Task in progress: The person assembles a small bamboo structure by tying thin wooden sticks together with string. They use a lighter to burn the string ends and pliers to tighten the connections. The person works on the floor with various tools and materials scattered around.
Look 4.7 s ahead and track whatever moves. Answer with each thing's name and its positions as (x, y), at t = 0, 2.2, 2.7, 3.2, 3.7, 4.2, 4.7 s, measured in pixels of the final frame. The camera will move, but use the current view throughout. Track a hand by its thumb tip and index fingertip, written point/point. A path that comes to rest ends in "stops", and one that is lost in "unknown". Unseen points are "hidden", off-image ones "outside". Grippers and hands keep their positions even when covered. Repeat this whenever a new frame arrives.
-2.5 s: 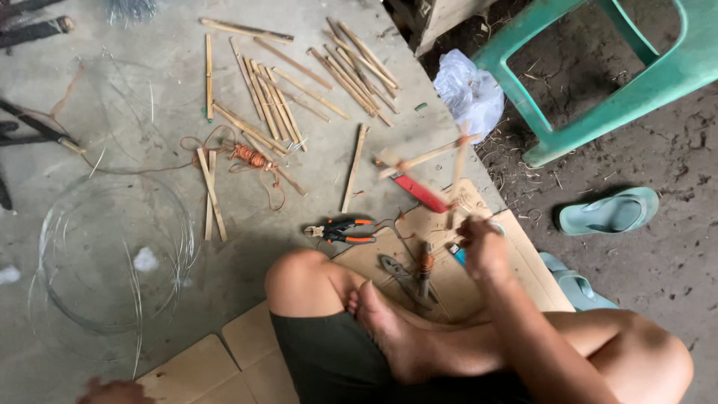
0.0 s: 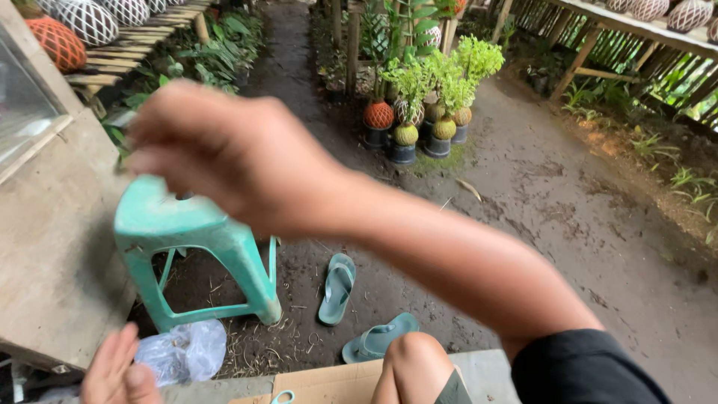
thin wire hanger with hook: hidden hidden (125, 254) (8, 366) outside outside (98, 402)
left hand: (151, 344)/(117, 315) outside outside (40, 353)/(81, 342) outside/(1, 360) outside (68, 390)/(70, 347)

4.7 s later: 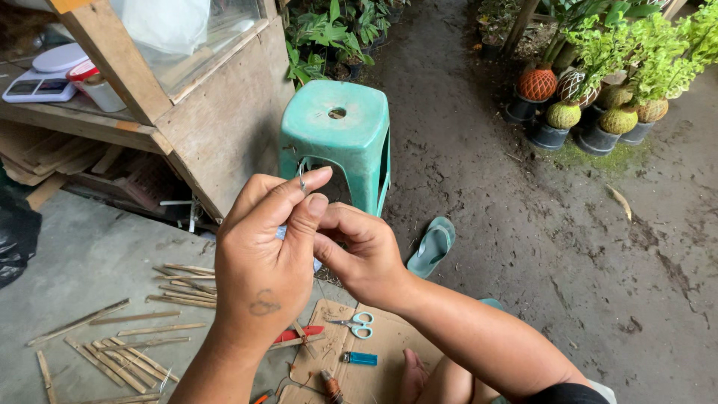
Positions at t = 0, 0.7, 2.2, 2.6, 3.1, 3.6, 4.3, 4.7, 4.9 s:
thin wire hanger with hook: (312, 224) (300, 235) (42, 199) (203, 189) (294, 214) (290, 202) (289, 198) (282, 187) (281, 189)
left hand: (319, 198)/(324, 171) (300, 195)/(302, 171) outside (146, 123)/(150, 104) (280, 164)/(279, 131) (260, 156)/(272, 131) (256, 157)/(272, 138) (256, 157)/(267, 144) (249, 163)/(264, 153)
right hand: (309, 242)/(303, 231) (317, 236)/(309, 238) (378, 373)/(360, 318) (370, 243)/(360, 227) (312, 233)/(299, 230) (316, 201)/(307, 199) (298, 219)/(297, 208) (297, 196)/(284, 193) (309, 191)/(294, 191)

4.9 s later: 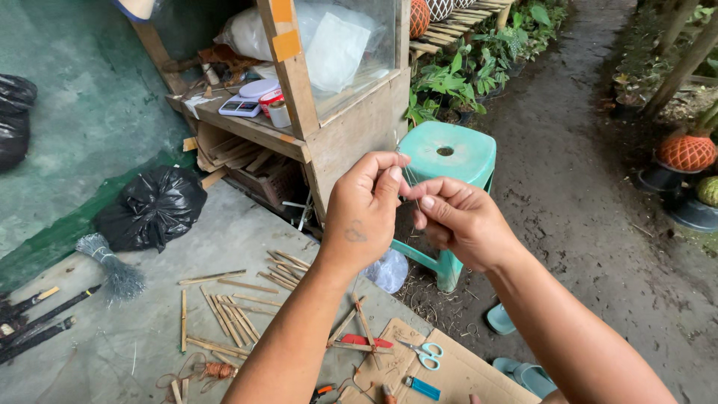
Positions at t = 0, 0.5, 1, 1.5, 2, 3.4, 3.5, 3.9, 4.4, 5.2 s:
thin wire hanger with hook: (411, 193) (368, 204) (196, 257) (139, 322) outside outside outside outside outside outside
left hand: (397, 168)/(407, 164) (316, 160)/(324, 175) (53, 237)/(65, 244) (10, 289)/(34, 288) (15, 387)/(40, 379) (98, 332)/(105, 330) (83, 346)/(91, 341) (83, 380)/(85, 375) (107, 385)/(98, 375) (360, 320)/(343, 320)
right hand: (429, 200)/(416, 198) (391, 254)/(390, 251) (416, 366)/(407, 369) (416, 365)/(410, 372) (407, 340)/(407, 345) outside outside outside outside outside

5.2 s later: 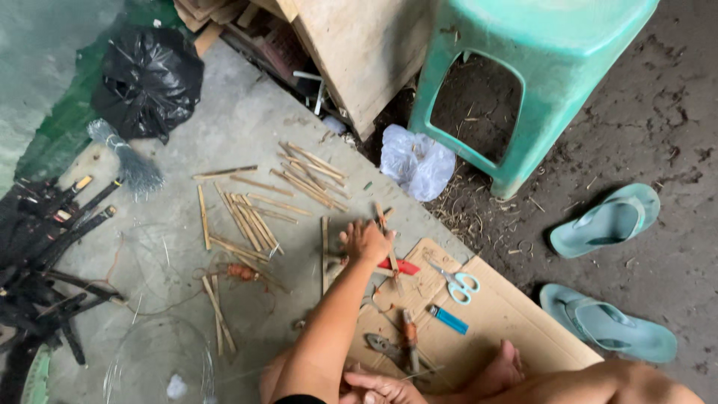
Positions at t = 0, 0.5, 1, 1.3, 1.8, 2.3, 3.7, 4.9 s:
triangular bamboo stick frame: (379, 249) (360, 214) (258, 250) (232, 303) (241, 325) (244, 330) (292, 317) (243, 351)
thin wire hanger with hook: (331, 376) (353, 337) (218, 373) (203, 372) (234, 378) outside outside outside
left hand: (393, 231)/(373, 226) (363, 205)/(355, 184) (283, 272)/(282, 241) (286, 320)/(274, 273) (315, 329)/(313, 290) (319, 335)/(327, 302) (338, 344)/(346, 312) (307, 381)/(319, 357)
right hand: (373, 378)/(357, 367) (401, 331)/(394, 320) (427, 284)/(415, 267) (442, 291)/(421, 263) (422, 330)/(401, 317) (411, 332)/(396, 321) (378, 330)/(370, 326) (357, 313)/(354, 311)

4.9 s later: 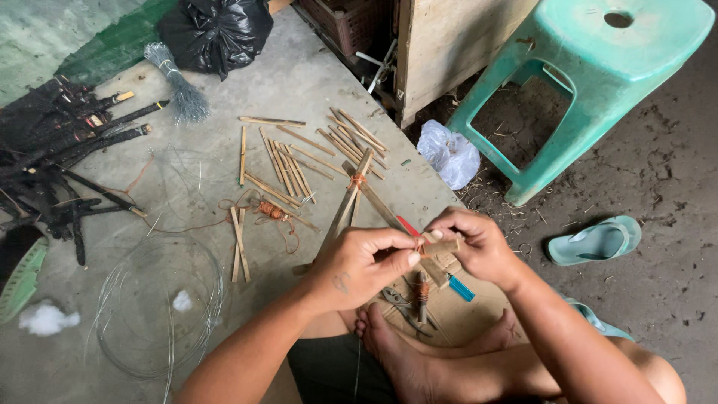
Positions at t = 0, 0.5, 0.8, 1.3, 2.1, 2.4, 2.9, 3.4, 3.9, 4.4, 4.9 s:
triangular bamboo stick frame: (365, 224) (334, 218) (324, 212) (336, 216) (338, 249) (324, 251) (327, 254) (325, 282) (334, 337) (354, 333) (363, 341)
thin wire hanger with hook: (365, 325) (543, 229) (501, 239) (514, 255) (531, 276) (531, 240) (503, 234) (495, 228) (473, 229) (456, 234) (463, 217)
left hand: (414, 257)/(419, 246) (391, 240)/(393, 233) (380, 217)/(382, 208) (380, 215)/(381, 209) (385, 278)/(389, 275) (382, 274)/(385, 269) (380, 254)/(381, 228) (365, 257)/(360, 245) (360, 289)/(357, 278) (355, 310)/(353, 305) (381, 316)/(381, 304)
right hand: (434, 234)/(430, 233) (424, 216)/(425, 213) (405, 224)/(405, 223) (394, 251)/(388, 243) (408, 262)/(394, 261) (409, 257)/(401, 250) (395, 244)/(393, 241) (371, 255)/(371, 250) (362, 284)/(368, 275) (370, 296)/(372, 291) (391, 316)/(386, 305)

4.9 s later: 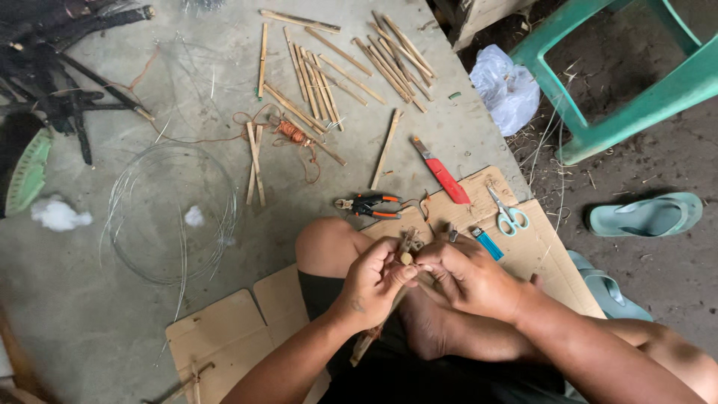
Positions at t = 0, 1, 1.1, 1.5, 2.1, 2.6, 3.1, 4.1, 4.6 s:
triangular bamboo stick frame: (389, 292) (405, 286) (407, 290) (410, 297) (409, 300) (375, 268) (374, 248) (402, 231) (415, 228)
thin wire hanger with hook: (538, 174) (510, 169) (519, 165) (525, 163) (530, 165) (496, 175) (468, 184) (502, 141) (523, 115)
gray metal pliers: (435, 262) (435, 262) (435, 262) (435, 262) (435, 262) (435, 262) (435, 262) (521, 273) (468, 293)
left hand: (412, 268)/(413, 255) (416, 257)/(413, 240) (414, 256)/(414, 241) (408, 252)/(412, 244) (418, 263)/(419, 249) (382, 244)/(383, 238) (374, 220)/(372, 211) (416, 222)/(420, 205) (427, 249)/(423, 220)
right hand: (424, 272)/(422, 261) (429, 260)/(427, 254) (428, 258)/(431, 250) (424, 257)/(423, 247) (434, 259)/(433, 250) (564, 214)/(560, 213) (461, 301)/(464, 289) (526, 307)/(515, 282) (490, 330)/(465, 314)

